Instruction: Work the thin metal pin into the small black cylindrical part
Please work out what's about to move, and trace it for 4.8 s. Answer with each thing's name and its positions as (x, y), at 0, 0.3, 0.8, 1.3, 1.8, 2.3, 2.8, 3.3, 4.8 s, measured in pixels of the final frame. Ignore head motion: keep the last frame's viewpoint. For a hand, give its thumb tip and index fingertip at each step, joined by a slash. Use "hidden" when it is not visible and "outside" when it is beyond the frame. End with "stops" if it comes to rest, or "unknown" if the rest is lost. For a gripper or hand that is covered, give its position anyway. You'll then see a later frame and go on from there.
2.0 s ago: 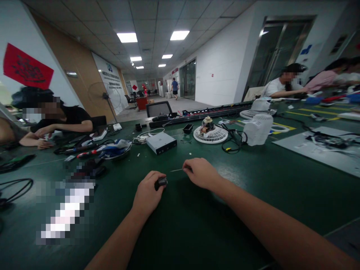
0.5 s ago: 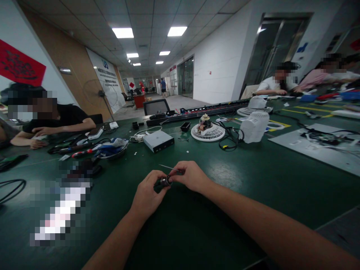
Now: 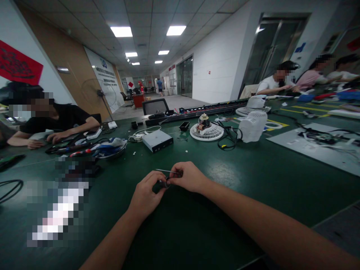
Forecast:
small black cylindrical part: (160, 185) (161, 184) (162, 182) (156, 178) (157, 180) (158, 181) stops
thin metal pin tool with black handle: (170, 173) (172, 173) (172, 172) (175, 170) (175, 171) (175, 171) (176, 174) (177, 178) (173, 172)
left hand: (165, 186)/(167, 184) (165, 186)/(166, 184) (165, 185)/(165, 187) (159, 181)/(159, 177) (160, 181)/(162, 175) (160, 183)/(164, 178) (160, 185)/(165, 179) (161, 185)/(166, 180) (163, 186)/(166, 175)
right hand: (169, 183)/(170, 180) (169, 178)/(172, 178) (169, 177)/(172, 173) (175, 172)/(172, 171) (175, 172)/(172, 172) (177, 171)/(173, 170) (176, 175)/(173, 175) (177, 177)/(175, 178) (171, 178)/(169, 176)

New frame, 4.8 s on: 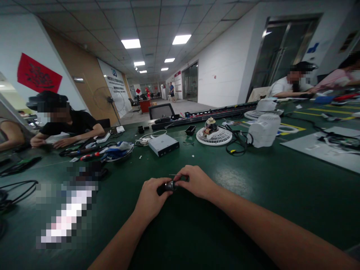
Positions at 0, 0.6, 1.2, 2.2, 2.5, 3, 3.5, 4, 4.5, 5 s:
right hand: (177, 183)/(175, 181) (175, 185)/(174, 184) (178, 185)/(176, 182) (185, 179)/(180, 180) (185, 182)/(185, 181) (177, 183)/(176, 181) (176, 182)/(175, 180) (177, 188)/(173, 181) (176, 189)/(173, 182) (182, 173)/(179, 173)

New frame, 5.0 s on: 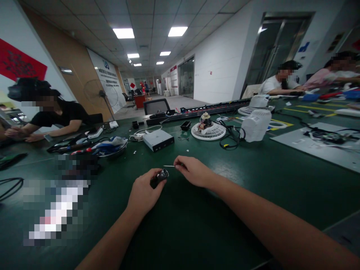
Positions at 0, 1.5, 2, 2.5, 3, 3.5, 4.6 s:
thin metal pin tool with black handle: (176, 166) (182, 163) (179, 167) (177, 169) (175, 171) (176, 171) (178, 173)
small metal insert piece: hidden (178, 173) (177, 172) (170, 176) hidden hidden hidden
right hand: (177, 167)/(174, 167) (179, 168)/(180, 168) (176, 172)/(175, 170) (170, 176)/(167, 172) (171, 179)/(169, 175) (170, 181)/(169, 174) (178, 175)/(173, 176)

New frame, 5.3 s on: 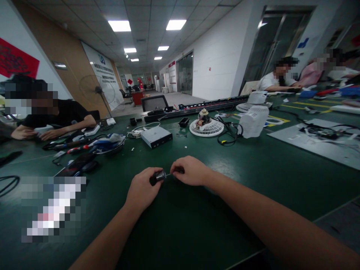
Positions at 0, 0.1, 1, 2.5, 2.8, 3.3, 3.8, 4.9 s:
thin metal pin tool with black handle: (176, 170) (175, 166) (174, 163) (175, 166) (176, 169) (175, 166) (183, 163) (175, 170)
right hand: (176, 173)/(172, 173) (174, 171)/(173, 170) (173, 166)/(167, 169) (174, 167)/(172, 167) (175, 171)/(171, 171) (175, 168)/(175, 169) (180, 168)/(184, 166) (168, 177)/(170, 176)

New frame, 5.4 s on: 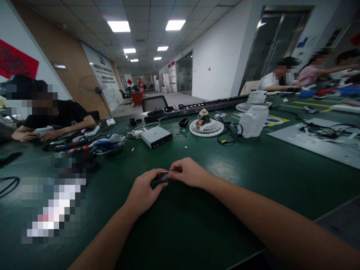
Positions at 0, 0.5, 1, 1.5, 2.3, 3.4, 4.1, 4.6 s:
small black cylindrical part: (161, 178) (161, 180) (163, 180) (162, 182) (158, 177) (156, 177) (154, 175) (152, 174)
thin metal pin tool with black handle: (174, 170) (175, 170) (174, 171) (175, 174) (172, 167) (175, 167) (178, 162) (170, 170)
left hand: (165, 184)/(168, 173) (166, 184)/(167, 172) (167, 185)/(171, 173) (166, 187)/(170, 176) (164, 180)/(164, 170) (160, 179)/(162, 171) (159, 176)/(158, 167) (157, 177)/(155, 168)
right hand: (168, 176)/(169, 177) (168, 174)/(169, 175) (171, 177)/(172, 181) (171, 180)/(171, 180) (171, 170)/(169, 167) (174, 170)/(174, 171) (174, 164)/(179, 168) (170, 169)/(161, 161)

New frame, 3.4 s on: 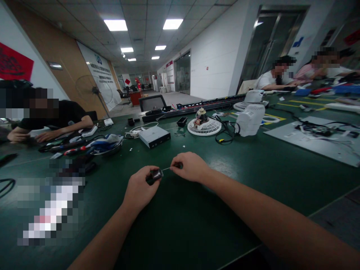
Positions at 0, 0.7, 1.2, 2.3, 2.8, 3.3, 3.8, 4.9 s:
small black cylindrical part: (155, 176) (152, 175) (151, 174) (158, 177) (160, 180) (160, 180) (160, 181) (157, 176)
left hand: (159, 179)/(160, 170) (157, 176)/(156, 167) (155, 176)/(154, 168) (162, 181)/(163, 170) (164, 184)/(165, 172) (164, 185)/(167, 173) (166, 186)/(167, 175) (163, 179)/(161, 169)
right hand: (172, 170)/(173, 170) (173, 164)/(178, 167) (169, 169)/(159, 161) (167, 172)/(166, 169) (169, 175)/(167, 172) (167, 181)/(165, 172) (168, 180)/(167, 175) (168, 169)/(166, 165)

